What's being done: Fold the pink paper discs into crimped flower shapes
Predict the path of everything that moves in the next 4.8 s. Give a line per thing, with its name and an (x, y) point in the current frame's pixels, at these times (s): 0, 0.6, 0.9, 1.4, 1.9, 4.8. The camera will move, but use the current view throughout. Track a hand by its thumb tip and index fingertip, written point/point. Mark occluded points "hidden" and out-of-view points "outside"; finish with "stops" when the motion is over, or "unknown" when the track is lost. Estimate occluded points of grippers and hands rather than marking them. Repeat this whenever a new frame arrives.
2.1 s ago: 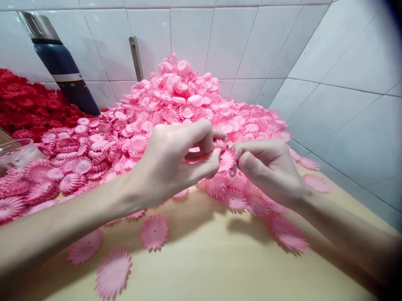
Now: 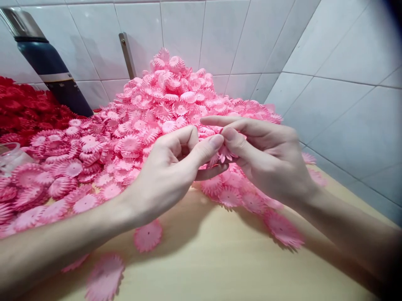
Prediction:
pink paper flower disc stack: (221, 150) (224, 149) (214, 150) (205, 149) (207, 150) hidden
left hand: (232, 139)/(202, 167) (235, 139)/(198, 168) (214, 140)/(203, 160) (210, 154)/(206, 158) (206, 144)/(207, 152) unknown
right hand: (223, 133)/(212, 146) (223, 133)/(221, 145) (208, 147)/(208, 153) (207, 149)/(208, 147) (217, 147)/(214, 147) (206, 164)/(205, 163)

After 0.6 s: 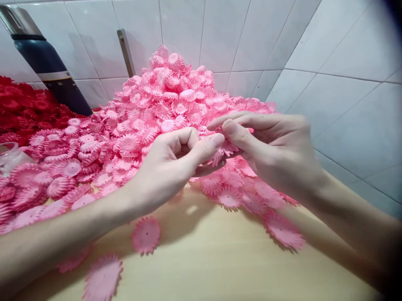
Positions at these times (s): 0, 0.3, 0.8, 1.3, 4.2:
pink paper flower disc stack: (221, 149) (212, 150) (203, 149) (205, 150) hidden
left hand: (232, 138)/(195, 169) (211, 140)/(200, 160) (208, 154)/(204, 158) (203, 144)/(204, 152) unknown
right hand: (220, 133)/(218, 145) (206, 147)/(206, 153) (204, 149)/(205, 147) (215, 147)/(212, 146) (204, 164)/(202, 164)

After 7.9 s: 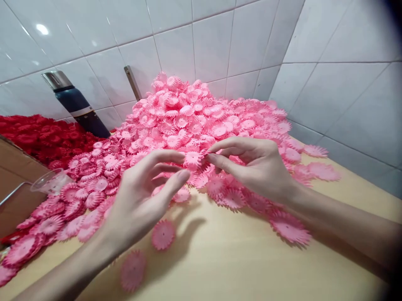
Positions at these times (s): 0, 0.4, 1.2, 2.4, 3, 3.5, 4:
pink paper flower disc stack: (193, 159) (201, 166) (198, 165) (200, 166) (201, 170) (203, 170) (202, 167)
left hand: (181, 189)/(179, 170) (211, 184)/(202, 156) (195, 167)/(189, 159) (206, 173)/(203, 178) stops
right hand: (209, 160)/(205, 155) (204, 171)/(204, 164) (207, 172)/(216, 166) (209, 172)/(210, 170) (209, 172)/(208, 170) (209, 176)/(212, 171) (210, 168)/(214, 166)

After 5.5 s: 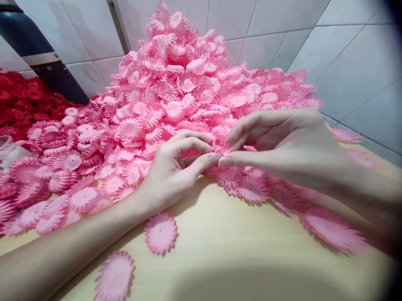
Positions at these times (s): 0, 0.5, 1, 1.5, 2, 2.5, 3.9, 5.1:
left hand: (221, 155)/(217, 162) (212, 151)/(205, 167) (222, 170)/(226, 179) (215, 155)/(207, 167) (231, 171)/(225, 182) (224, 161)/(216, 147) (218, 152)/(221, 145) (221, 148)/(215, 141)
right hand: (222, 165)/(228, 147) (233, 144)/(243, 132) (230, 158)/(231, 156) (235, 141)/(247, 151) (228, 156)/(225, 150) (222, 152)/(220, 145) (225, 137)/(227, 136) (221, 131)/(226, 128)

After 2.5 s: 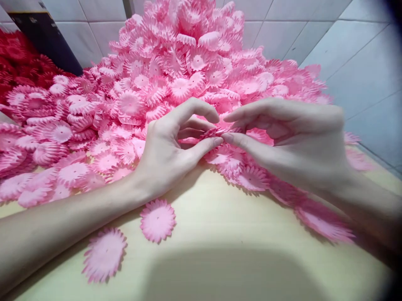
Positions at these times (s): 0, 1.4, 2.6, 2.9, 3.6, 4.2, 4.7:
pink paper flower disc stack: (219, 132) (221, 134) (225, 131) (218, 134) (229, 137) (226, 133) (225, 118)
left hand: (230, 146)/(224, 130) (225, 136)/(230, 128) (232, 130)/(225, 122) (218, 141)/(227, 120) (230, 137)/(245, 143) (225, 128)/(234, 112) (215, 126)/(218, 119)
right hand: (228, 138)/(228, 129) (234, 121)/(236, 120) (231, 114)/(236, 111) (225, 132)/(226, 126) (232, 118)/(232, 122) (236, 100)/(242, 105) (222, 130)/(229, 130)

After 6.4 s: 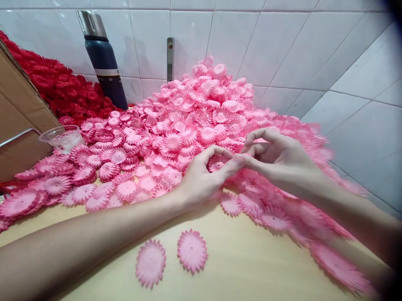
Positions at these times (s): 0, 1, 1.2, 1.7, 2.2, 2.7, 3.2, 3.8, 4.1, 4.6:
pink paper flower disc stack: (242, 159) (237, 162) (233, 162) (232, 166) (231, 158) (228, 161) (228, 159) (231, 165) (227, 163) (229, 160)
left hand: (250, 160)/(238, 162) (245, 158)/(230, 172) (235, 155)/(226, 168) (235, 159)/(230, 170) (232, 156)/(225, 159) (233, 153)/(224, 162) (229, 154)/(228, 163) (237, 158)/(232, 165) (222, 153)/(220, 159) (230, 157)/(227, 162)
right hand: (234, 161)/(247, 150) (231, 158)/(241, 144) (230, 160)/(245, 146) (235, 155)/(243, 148) (232, 167)/(236, 148) (230, 168)/(241, 149) (234, 168)/(240, 148) (233, 167)/(245, 149) (233, 168)/(245, 148) (232, 167)/(239, 154)

